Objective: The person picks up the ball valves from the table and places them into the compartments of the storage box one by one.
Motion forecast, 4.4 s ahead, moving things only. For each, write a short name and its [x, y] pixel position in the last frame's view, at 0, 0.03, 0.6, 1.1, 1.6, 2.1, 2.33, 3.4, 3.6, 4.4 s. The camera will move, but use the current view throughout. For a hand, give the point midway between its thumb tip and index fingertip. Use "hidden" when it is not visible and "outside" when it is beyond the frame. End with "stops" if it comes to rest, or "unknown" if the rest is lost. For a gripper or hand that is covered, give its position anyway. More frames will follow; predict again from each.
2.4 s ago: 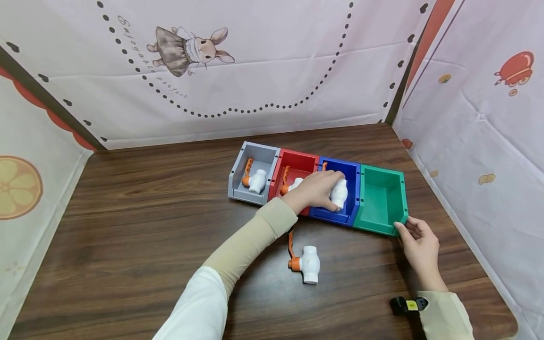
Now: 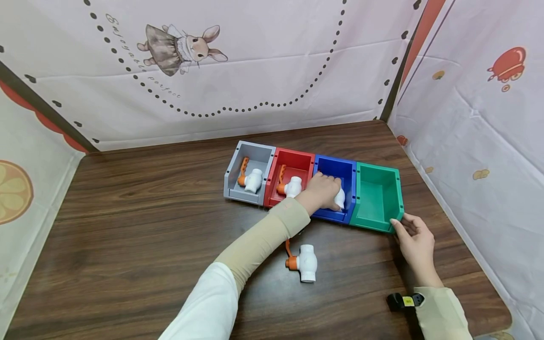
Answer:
left hand: [338, 197] [338, 197] [342, 195] [340, 184] [335, 177] [319, 168] [313, 165] [261, 152] [253, 150] [224, 159]

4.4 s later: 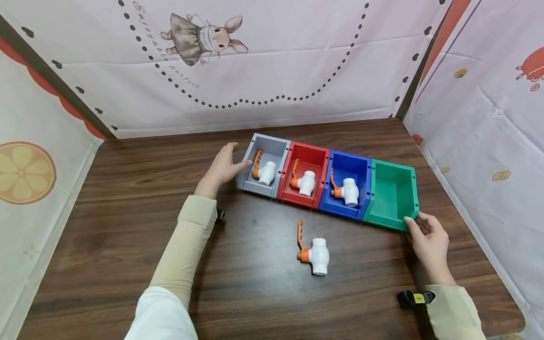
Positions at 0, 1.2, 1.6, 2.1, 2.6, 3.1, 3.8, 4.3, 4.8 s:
left hand: [240, 152] [243, 168] stops
right hand: [410, 216] [411, 215] [411, 216] [415, 213] [414, 212] [386, 217] [358, 231] [340, 240] [326, 247]

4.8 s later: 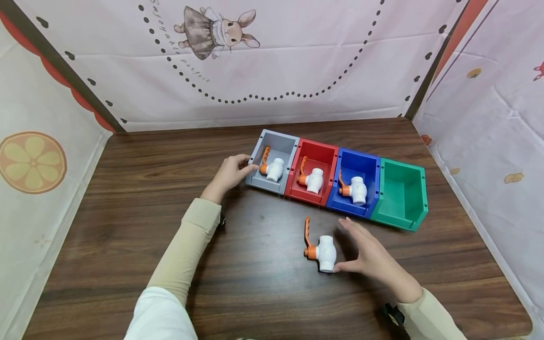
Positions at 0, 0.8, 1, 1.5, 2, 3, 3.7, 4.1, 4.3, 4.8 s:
white ball valve with orange handle: [322, 252] [322, 252] [322, 252] [322, 252] [323, 253] [322, 251] [324, 251] [327, 246] [329, 243] [334, 240]
right hand: [334, 245] [323, 252] [321, 253] [321, 255] [320, 255] [319, 254] [321, 253] [325, 249] [327, 247] [332, 244]

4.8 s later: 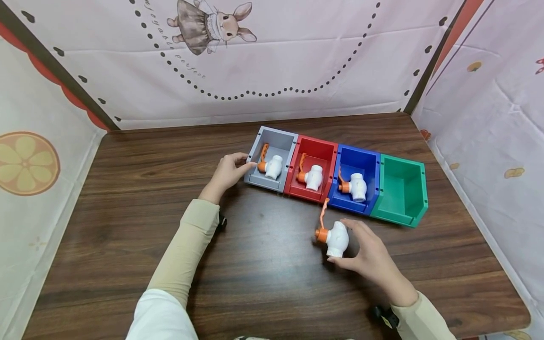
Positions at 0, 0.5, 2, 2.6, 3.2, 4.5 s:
white ball valve with orange handle: [334, 238] [349, 234] [372, 228] [380, 222] [391, 215] [403, 204]
right hand: [332, 242] [348, 239] [373, 233] [381, 226] [391, 220] [405, 207]

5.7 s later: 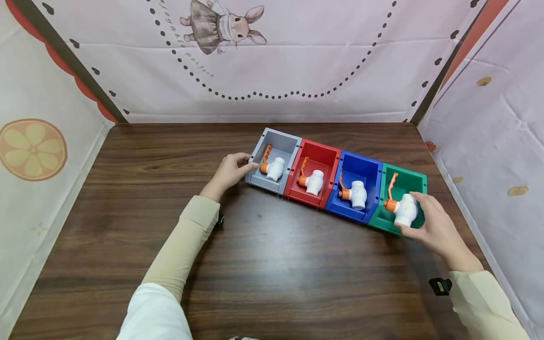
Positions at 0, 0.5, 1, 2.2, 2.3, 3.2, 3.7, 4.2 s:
right hand: [403, 211] [400, 208] [402, 207] [397, 208] [397, 208] [392, 208] stops

